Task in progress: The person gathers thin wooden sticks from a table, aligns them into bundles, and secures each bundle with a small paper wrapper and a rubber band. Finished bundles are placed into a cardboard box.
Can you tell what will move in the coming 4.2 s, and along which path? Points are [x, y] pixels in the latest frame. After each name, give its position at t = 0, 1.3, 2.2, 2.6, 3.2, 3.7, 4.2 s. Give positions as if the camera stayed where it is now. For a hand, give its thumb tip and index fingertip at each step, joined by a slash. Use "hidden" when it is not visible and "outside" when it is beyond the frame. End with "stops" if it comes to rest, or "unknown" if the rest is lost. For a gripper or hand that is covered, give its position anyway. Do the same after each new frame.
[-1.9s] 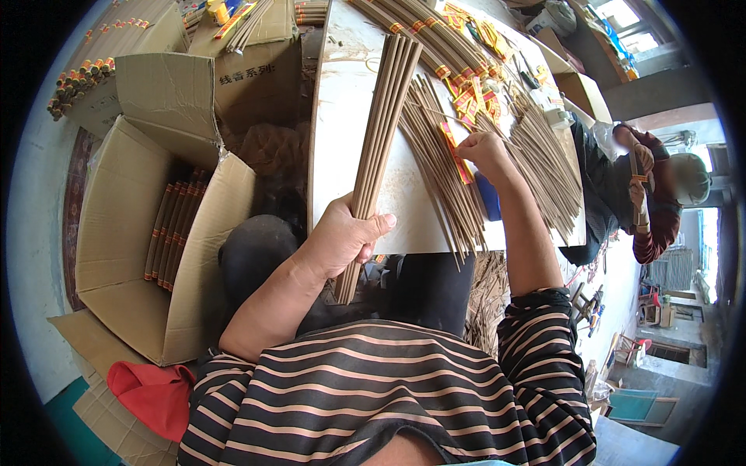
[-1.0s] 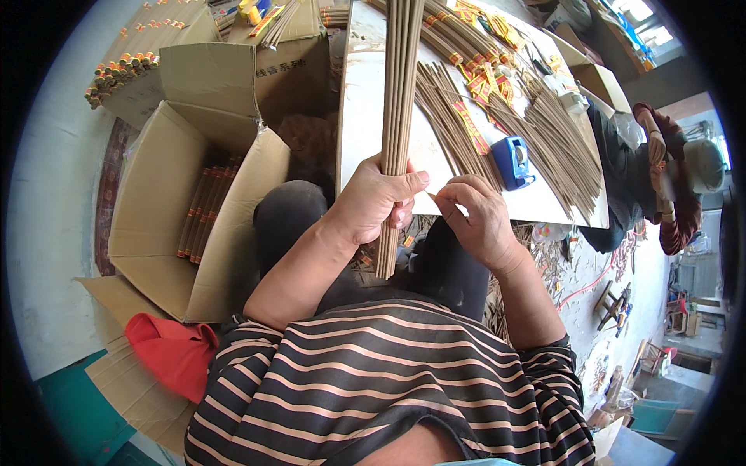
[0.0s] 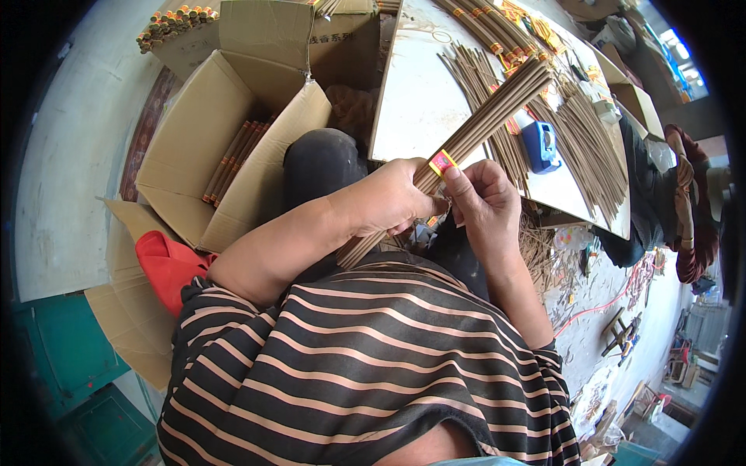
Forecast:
bundle of incense sticks: [439, 165] [422, 187] [435, 213] [435, 214] [436, 214] [434, 212] [438, 209]
red and yellow paper wrapper: [444, 165] [421, 188] [436, 217] [434, 217] [433, 219] [432, 218] [437, 214]
left hand: [447, 209]/[444, 190] [425, 226]/[421, 210] [438, 214]/[435, 234] [429, 206]/[429, 239] [424, 206]/[425, 243] [427, 204]/[427, 236] [434, 213]/[426, 229]
right hand: [449, 171]/[456, 184] [422, 188]/[428, 208] [435, 221]/[433, 229] [435, 223]/[435, 234] [437, 225]/[441, 236] [434, 221]/[449, 218] [438, 222]/[434, 231]

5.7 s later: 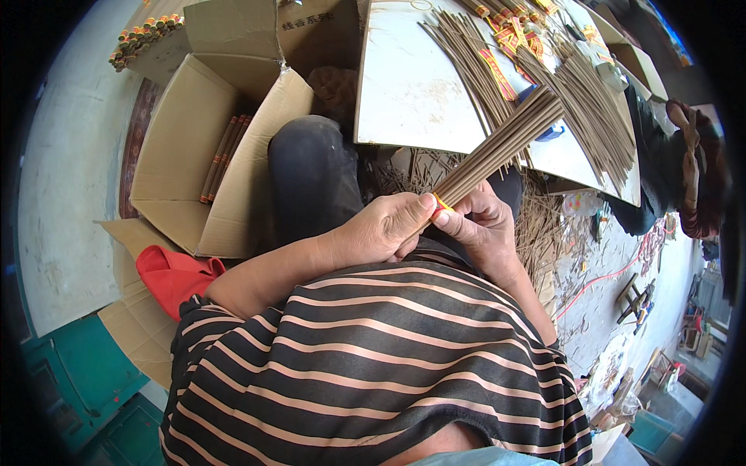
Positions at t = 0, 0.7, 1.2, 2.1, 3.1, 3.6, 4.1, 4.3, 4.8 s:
bundle of incense sticks: [442, 199] [437, 193] [440, 193] [458, 206] [445, 181] [443, 179] [444, 170] [441, 160] [443, 152]
red and yellow paper wrapper: [439, 206] [435, 198] [434, 194] [449, 211] [429, 187] [432, 189] [432, 187] [431, 175] [440, 163]
left hand: [429, 194]/[433, 229] [426, 188]/[429, 219] [434, 200]/[429, 210] [447, 193]/[449, 240] [433, 195]/[436, 187] [434, 204]/[439, 163] [431, 209]/[441, 150] [426, 198]/[435, 148] [424, 184]/[432, 132]
right hand: [437, 223]/[450, 226] [434, 205]/[454, 206] [437, 209]/[430, 207] [457, 226]/[423, 179] [439, 186]/[442, 176] [440, 179]/[442, 169] [447, 164]/[444, 164] [445, 156]/[442, 160] [443, 153]/[444, 150]

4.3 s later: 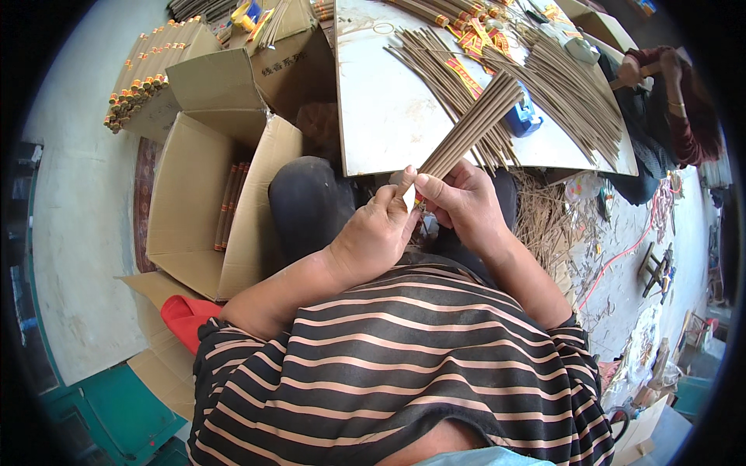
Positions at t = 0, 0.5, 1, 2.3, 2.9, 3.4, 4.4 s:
bundle of incense sticks: [421, 181] [422, 173] [423, 166] [447, 128] [458, 135] [454, 133] [444, 129]
red and yellow paper wrapper: [414, 196] [420, 183] [417, 177] [440, 142] [451, 147] [448, 144] [441, 138]
piece of clear tape: hidden hidden hidden [530, 111] [528, 120] [531, 128] [533, 123]
left hand: [415, 217]/[413, 170] [412, 205]/[407, 156] [418, 204]/[413, 147] [447, 141]/[451, 153] [454, 144]/[461, 153] unknown
right hand: [420, 177]/[422, 180] [419, 175]/[422, 170] [423, 178]/[423, 156] [530, 117]/[532, 115] [529, 114]/[528, 118] [533, 123]/[532, 127] [545, 121]/[539, 124]

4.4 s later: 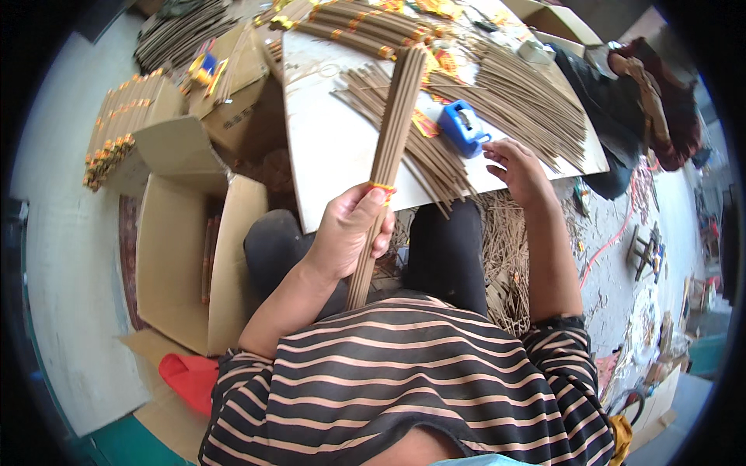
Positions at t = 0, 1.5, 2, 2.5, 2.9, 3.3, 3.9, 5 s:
bundle of incense sticks: [382, 182] [384, 204] [384, 199] [381, 201] [395, 207] [402, 212] [400, 211] [383, 207]
red and yellow paper wrapper: [380, 192] [381, 209] [381, 206] [378, 214] [389, 220] [396, 225] [396, 219] [380, 214]
piece of clear tape: [484, 147] [393, 213] [394, 221] [388, 226] [394, 231] [400, 236] hidden hidden
left hand: [377, 192]/[393, 195] [397, 222]/[397, 208] [397, 216]/[396, 194] [400, 222]/[401, 202] [407, 234]/[413, 222] [409, 246]/[420, 224] [390, 216]/[414, 235] [400, 226]/[402, 210]
right hand: [496, 143]/[490, 147] [395, 217]/[405, 221] [402, 229]/[414, 229] [396, 247]/[399, 238] [408, 239]/[411, 236] [418, 244]/[419, 240] [419, 249]/[417, 244] [391, 225]/[398, 223]

